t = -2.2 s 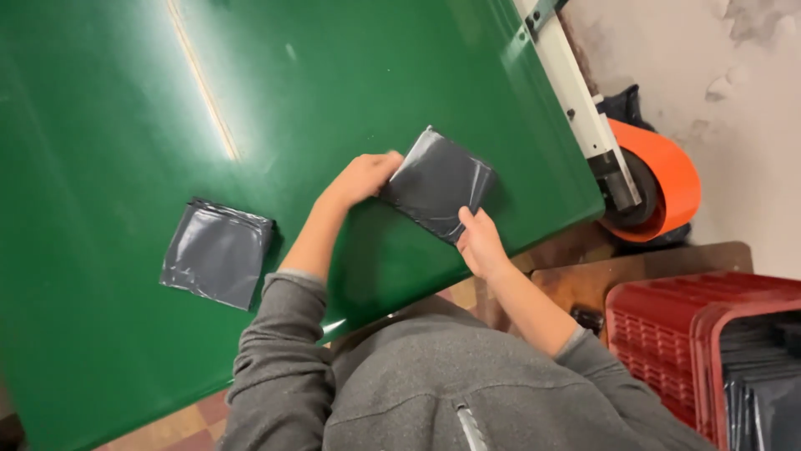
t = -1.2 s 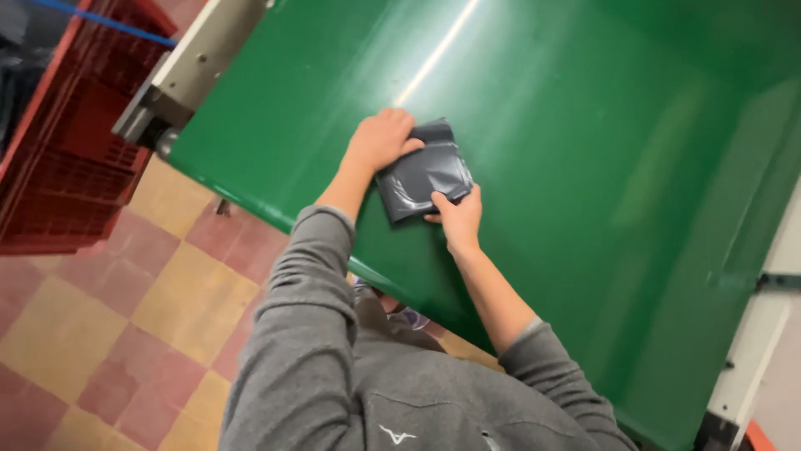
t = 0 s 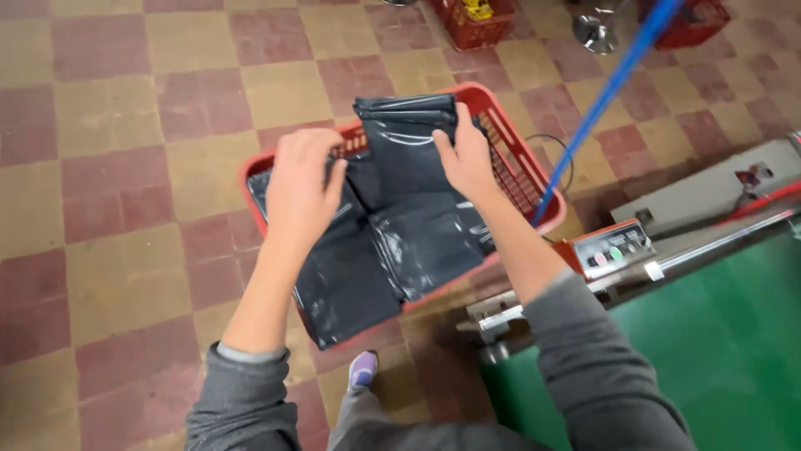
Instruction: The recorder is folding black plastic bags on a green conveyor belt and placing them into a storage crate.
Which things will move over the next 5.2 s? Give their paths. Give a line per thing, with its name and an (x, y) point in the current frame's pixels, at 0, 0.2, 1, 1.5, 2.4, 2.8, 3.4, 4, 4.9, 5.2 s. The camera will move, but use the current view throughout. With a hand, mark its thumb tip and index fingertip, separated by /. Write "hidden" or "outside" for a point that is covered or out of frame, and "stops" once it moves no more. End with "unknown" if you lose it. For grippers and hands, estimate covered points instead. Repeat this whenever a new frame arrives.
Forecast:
black plastic bag: (408, 144) (395, 162) (391, 195) hidden hidden hidden hidden hidden hidden hidden
black plastic bag: (408, 140) (399, 165) hidden hidden hidden hidden hidden hidden hidden hidden
black plastic bag: hidden hidden hidden outside outside outside (775, 368) (788, 430) (789, 429) outside
left hand: (343, 166)/(337, 140) (364, 165)/(368, 138) (391, 206)/(404, 179) (428, 236)/(422, 213) outside outside/(698, 427) outside (749, 353)/(747, 351) (779, 419)/(757, 400) (703, 313)/(719, 359)
right hand: (437, 135)/(455, 102) (405, 145)/(407, 117) (429, 159)/(426, 144) (584, 446)/(585, 429) outside outside outside outside outside outside

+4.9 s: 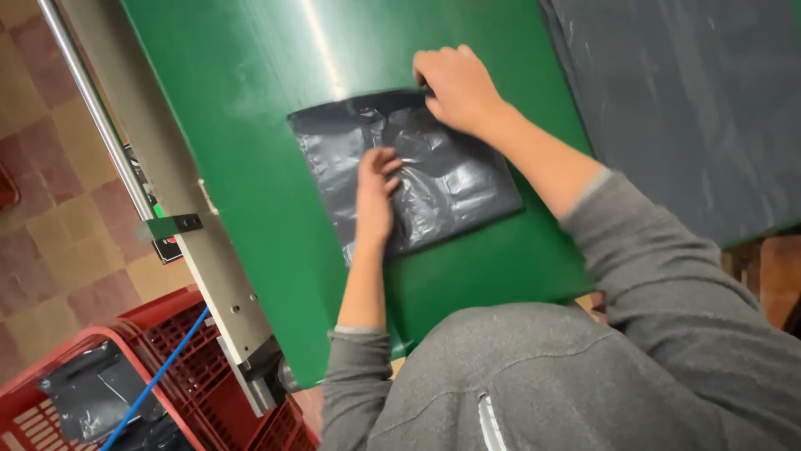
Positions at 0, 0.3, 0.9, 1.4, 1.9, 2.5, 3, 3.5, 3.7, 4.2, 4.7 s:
black plastic bag: (407, 173) (429, 178) (460, 210) (486, 178) (515, 223) stops
black plastic bag: (688, 113) (688, 113) (688, 113) (688, 113) (688, 113) (715, 79) (729, 105) (664, 127) (654, 124) (719, 117) (740, 118)
left hand: (400, 170)/(393, 155) (292, 191)/(354, 165) (434, 264)/(428, 260) (445, 169)/(426, 185) (614, 256)/(626, 201) (675, 246)/(684, 219) (618, 210)/(606, 215) (550, 91)/(526, 87) (557, 82)/(534, 89) (565, 142)/(595, 121) (634, 199)/(631, 195)
right hand: (429, 98)/(424, 84) (495, 192)/(491, 190) (453, 269)/(443, 258) (500, 187)/(506, 193) (631, 242)/(657, 194) (773, 217)/outside outside (690, 25)/outside (678, 34)/outside (795, 126)/outside (743, 191)/(725, 159)

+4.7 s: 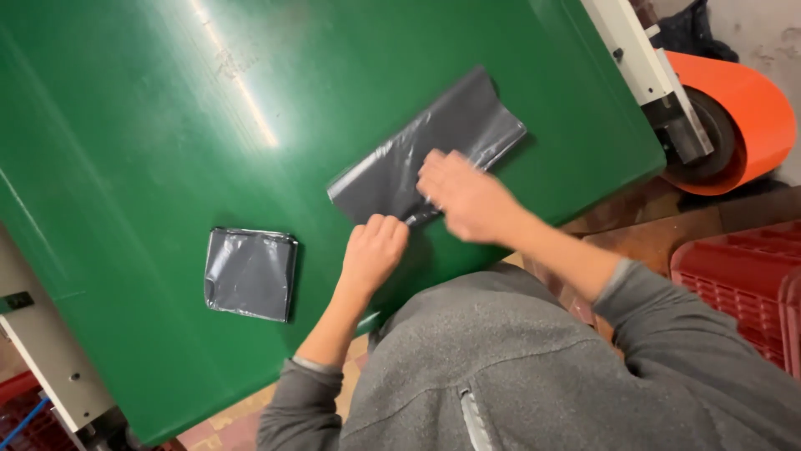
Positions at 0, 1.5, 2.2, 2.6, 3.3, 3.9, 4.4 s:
black plastic bag: (250, 273) (241, 339) (224, 427) outside outside hidden hidden
black plastic bag: (425, 150) (246, 321) (225, 424) outside outside outside hidden
left hand: (398, 231)/(394, 227) (216, 312)/(190, 311) (210, 410)/(189, 401) outside outside outside outside
right hand: (450, 208)/(424, 184) (266, 326)/(264, 307) (220, 401)/(179, 361) outside outside outside (253, 401)/(252, 378)

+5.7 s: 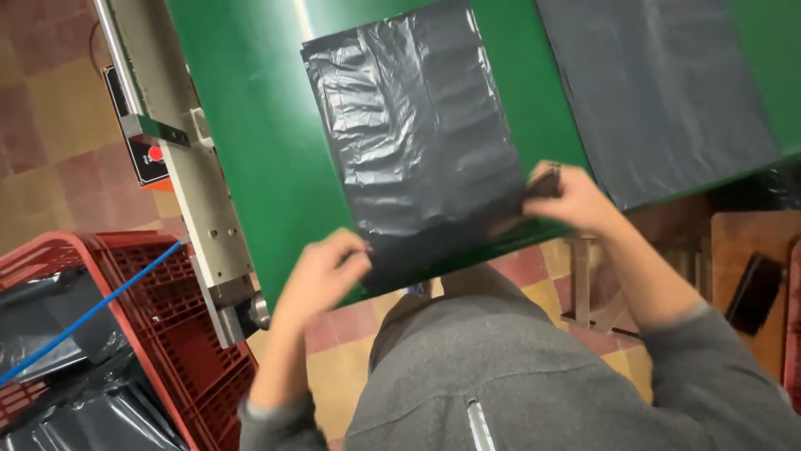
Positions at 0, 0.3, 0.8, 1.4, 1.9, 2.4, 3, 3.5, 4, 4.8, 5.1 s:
black plastic bag: (413, 144) (410, 142) (407, 160) (414, 157) (444, 171) (450, 164) (422, 217) stops
black plastic bag: (657, 94) (657, 94) (657, 94) (657, 94) (657, 94) (657, 94) (751, 101) (777, 159) (699, 173) (775, 159) (781, 165)
left hand: (365, 262)/(362, 252) (322, 84)/(318, 85) (388, 109)/(372, 88) (348, 161)/(337, 149) (435, 214)/(428, 208) (436, 154)/(417, 158) (628, 251)/(632, 231) (596, 177)/(586, 186) (557, 132)/(542, 137) (585, 181)/(565, 167) (626, 229)/(630, 214)
right hand: (526, 209)/(531, 194) (467, 66)/(471, 45) (434, 74)/(434, 57) (486, 152)/(480, 141) (447, 223)/(435, 203) (494, 178)/(487, 180) (658, 250)/(687, 198) (790, 152)/(794, 139) (666, 100)/(674, 79) (746, 191)/(747, 181) (739, 196)/(736, 182)

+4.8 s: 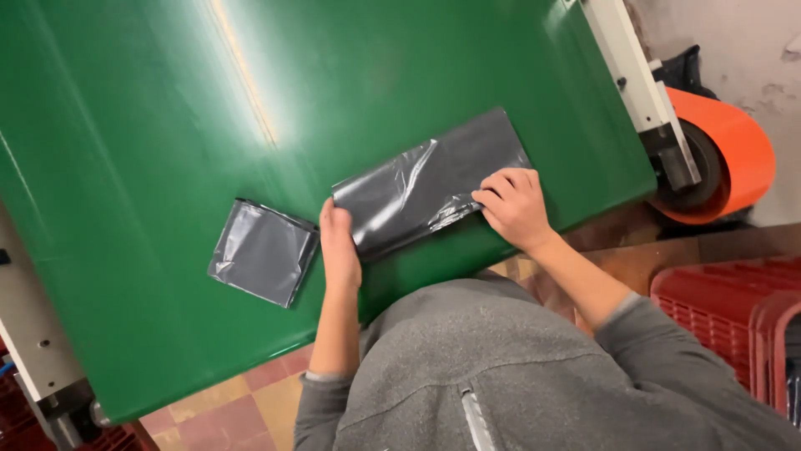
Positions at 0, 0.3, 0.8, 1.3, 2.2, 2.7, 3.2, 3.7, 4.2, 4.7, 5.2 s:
black plastic bag: (263, 252) (263, 252) (263, 252) (263, 252) (300, 243) (223, 334) outside outside hidden hidden hidden
black plastic bag: (428, 183) (434, 178) (457, 196) (466, 215) (270, 269) (162, 410) outside outside outside outside outside
left hand: (333, 211)/(337, 195) (399, 253)/(396, 237) (418, 168)/(420, 204) (410, 235)/(401, 226) (224, 288)/(192, 277) outside outside outside outside outside outside
right hand: (483, 205)/(477, 196) (482, 210)/(473, 196) (474, 232)/(469, 231) (458, 247)/(462, 228) (259, 309)/(276, 264) (130, 440)/(102, 406) outside outside outside outside outside

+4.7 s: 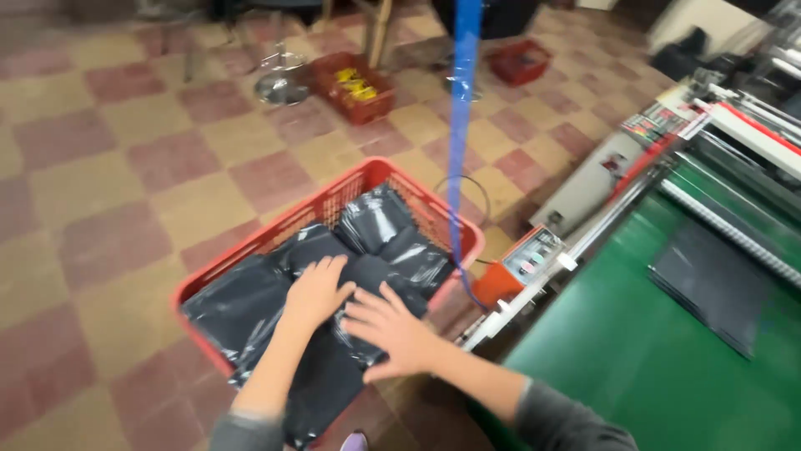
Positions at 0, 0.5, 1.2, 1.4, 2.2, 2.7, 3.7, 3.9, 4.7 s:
black plastic bag: (713, 282) (713, 282) (702, 340) (706, 342) (630, 347) (665, 354) (726, 396) (722, 412) (708, 394)
left hand: (351, 287)/(343, 257) outside outside/(668, 449) outside (624, 269)/(614, 258) (680, 377)/(693, 366) (640, 392)/(637, 383) (701, 363)/(683, 390) outside
right hand: (367, 380)/(348, 321) outside outside outside (720, 354)/(734, 356) (691, 348)/(699, 339) (654, 409)/(670, 380) (664, 443)/(665, 412) outside

